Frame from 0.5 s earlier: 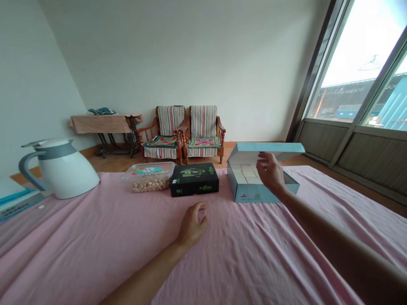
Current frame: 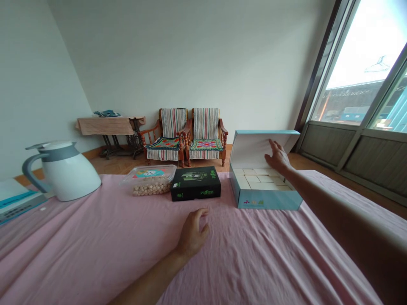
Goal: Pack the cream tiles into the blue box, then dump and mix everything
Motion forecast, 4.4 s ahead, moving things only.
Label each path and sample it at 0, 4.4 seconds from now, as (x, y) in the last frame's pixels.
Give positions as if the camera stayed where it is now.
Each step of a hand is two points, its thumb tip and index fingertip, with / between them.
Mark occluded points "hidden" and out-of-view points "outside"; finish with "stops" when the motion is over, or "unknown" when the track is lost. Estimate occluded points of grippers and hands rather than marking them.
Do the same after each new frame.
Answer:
light blue cardboard box: (265, 182) (176, 201)
pile of cream rectangular tiles: (262, 179) (200, 257)
left hand: (203, 227)/(208, 212) (187, 250)/(147, 224)
right hand: (266, 155)/(270, 139) (213, 198)/(207, 198)

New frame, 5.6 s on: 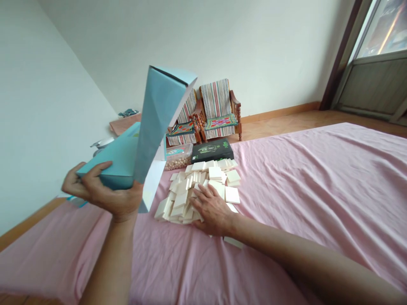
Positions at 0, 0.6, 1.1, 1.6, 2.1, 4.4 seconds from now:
light blue cardboard box: (134, 152) (108, 155) (99, 153) (172, 159) (248, 128) (268, 140)
pile of cream rectangular tiles: (198, 193) (197, 193) (197, 193) (205, 201) stops
left hand: (147, 172)/(112, 164) (112, 168)/(86, 170) (86, 169)/(63, 175) (118, 152)/(131, 144) (195, 139)/(195, 130) (168, 167)/(166, 164)
right hand: (192, 224)/(189, 199) (192, 223)/(189, 200) (192, 225)/(189, 199) (236, 140)/(232, 142) (296, 126)/(292, 137) (238, 175)/(245, 185)

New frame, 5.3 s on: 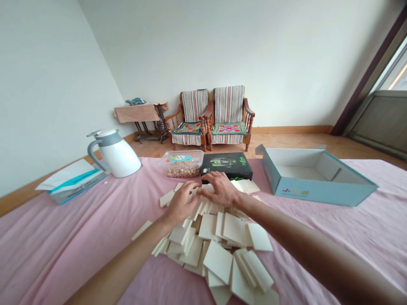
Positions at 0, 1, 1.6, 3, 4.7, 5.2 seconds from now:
pile of cream rectangular tiles: (210, 233) (219, 234) (223, 233) (223, 236) (232, 235) (232, 235)
left hand: (199, 193)/(202, 186) (199, 202)/(205, 199) (222, 237)/(226, 217) (210, 229)/(219, 218) unknown
right hand: (198, 190)/(201, 182) (252, 215)/(245, 202) (233, 232)/(225, 205) (236, 231)/(227, 207) (248, 166)/(247, 164) (245, 163)/(247, 165)

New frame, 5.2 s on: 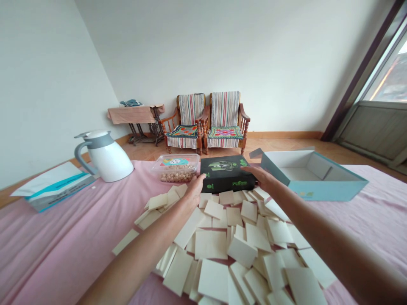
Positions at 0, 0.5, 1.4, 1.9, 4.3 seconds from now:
black box lid with green print: (226, 172) (227, 171) (219, 158) (139, 165) (96, 203)
black box base with white interior: hidden hidden (227, 184) (227, 184) (212, 185)
pile of cream round discs: hidden hidden (228, 182) (228, 182) (212, 188)
right hand: (241, 168)/(243, 170) (242, 165)/(243, 167) (243, 158)/(241, 152) (253, 192)/(249, 189) (240, 179)/(240, 184)

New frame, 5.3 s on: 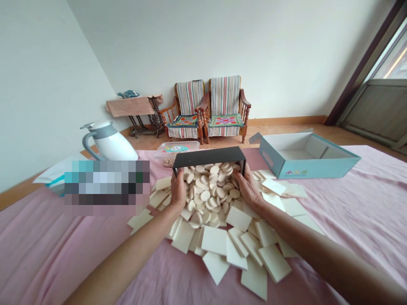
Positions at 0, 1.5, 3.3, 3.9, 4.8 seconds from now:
black box base with white interior: (209, 165) (208, 165) (218, 135) (230, 153) (228, 152)
pile of cream round discs: (209, 191) (205, 208) stops
clear plastic tub of wooden beads: (169, 161) (169, 161) (169, 161) (169, 161) (160, 149)
left hand: (180, 167)/(183, 163) (177, 172)/(177, 163) (162, 160)/(163, 146) (155, 157)/(156, 155) (189, 163)/(190, 160)
right hand: (237, 170)/(231, 162) (241, 166)/(239, 170) (247, 139)/(247, 132) (245, 147)/(249, 148) (199, 161)/(199, 162)

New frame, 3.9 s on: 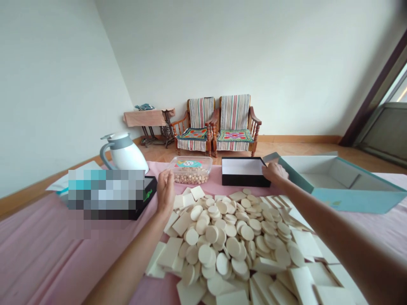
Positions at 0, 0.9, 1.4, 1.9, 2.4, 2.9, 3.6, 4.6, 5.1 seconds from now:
clear plastic lid with label: (190, 164) (192, 167) (192, 167) (193, 164) hidden hidden (134, 162) (99, 193) (97, 196)
clear plastic tub of wooden beads: (191, 175) (196, 178) (194, 179) (201, 177) (197, 176) stops
left hand: (171, 172)/(171, 170) (204, 181)/(204, 176) (212, 178)/(211, 180) (206, 161)/(206, 162) unknown
right hand: (263, 167)/(267, 168) (214, 178)/(215, 180) (214, 179)/(214, 179) (213, 180)/(213, 179) (214, 181)/(213, 181) stops

